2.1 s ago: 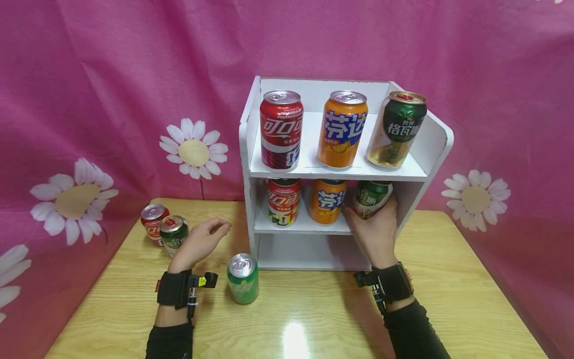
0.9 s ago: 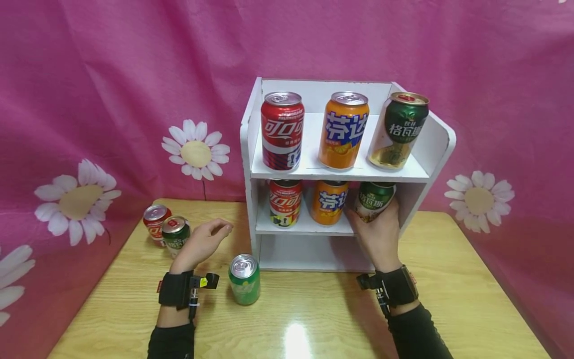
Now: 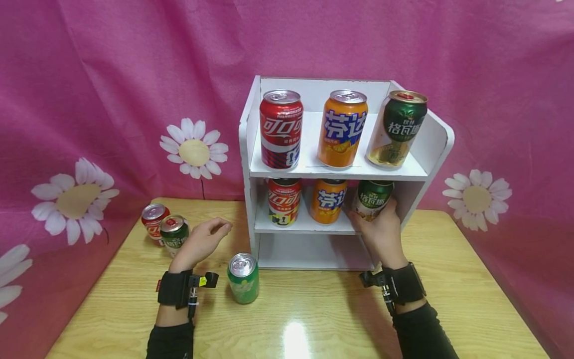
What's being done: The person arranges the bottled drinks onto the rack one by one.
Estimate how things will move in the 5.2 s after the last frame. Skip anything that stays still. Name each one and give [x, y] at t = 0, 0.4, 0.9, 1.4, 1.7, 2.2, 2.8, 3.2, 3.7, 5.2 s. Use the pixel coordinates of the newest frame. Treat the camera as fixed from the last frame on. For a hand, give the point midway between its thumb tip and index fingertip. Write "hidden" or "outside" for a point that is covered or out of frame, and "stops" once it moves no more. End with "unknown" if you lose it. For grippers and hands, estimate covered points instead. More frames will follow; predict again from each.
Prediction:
right hand: [367, 204] [364, 200] [364, 203] [367, 204] [368, 205] [368, 205] [368, 205] [373, 214] [378, 235] [367, 270]

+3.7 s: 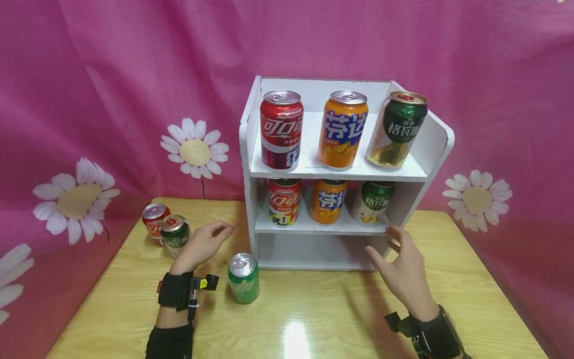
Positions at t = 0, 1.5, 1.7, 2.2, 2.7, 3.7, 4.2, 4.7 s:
bright green Sprite can: [243, 278] [244, 278] [244, 277] [252, 281] [278, 268] [286, 248] stops
left hand: [241, 228] [255, 265] [255, 265] [264, 268] [288, 259] [294, 236] stops
right hand: [378, 235] [367, 270] [368, 270] [368, 270] [372, 269] stops

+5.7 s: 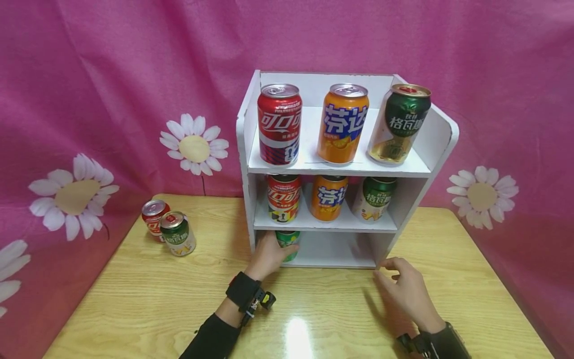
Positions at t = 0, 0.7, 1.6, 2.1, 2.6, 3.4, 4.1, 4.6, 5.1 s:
dark green and cream kvass can: [178, 233] [178, 233] [178, 233] [178, 233] [178, 233] [178, 233] [178, 233] [183, 235] [191, 233]
left hand: [294, 232] [292, 231] [292, 232] [285, 240] [269, 254] [201, 213] [186, 218] [190, 220] [198, 220]

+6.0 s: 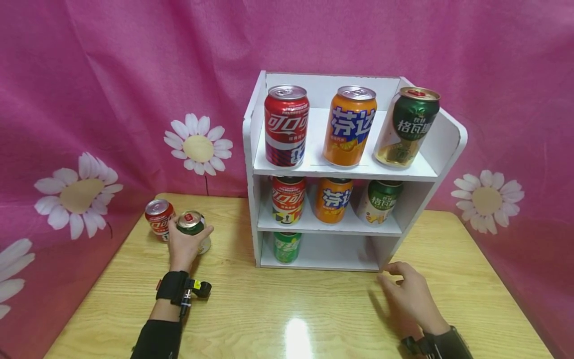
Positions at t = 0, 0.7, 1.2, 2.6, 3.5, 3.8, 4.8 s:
dark green and cream kvass can: [194, 232] [195, 230] [199, 222] [308, 266] [329, 256] [328, 252] [326, 249]
left hand: [203, 219] [202, 217] [210, 209] [319, 259] [337, 247] [336, 244] [331, 238]

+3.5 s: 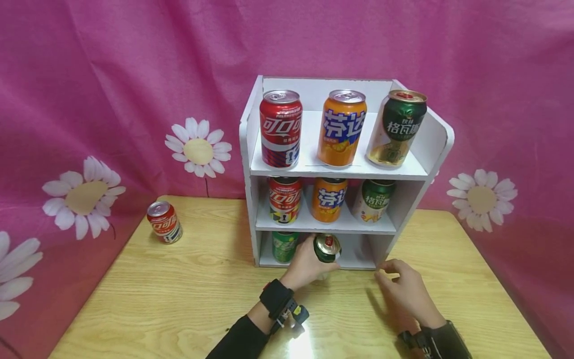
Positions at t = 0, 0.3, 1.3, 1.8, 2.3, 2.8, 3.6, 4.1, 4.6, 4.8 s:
left hand: [334, 245] [333, 242] [328, 237] stops

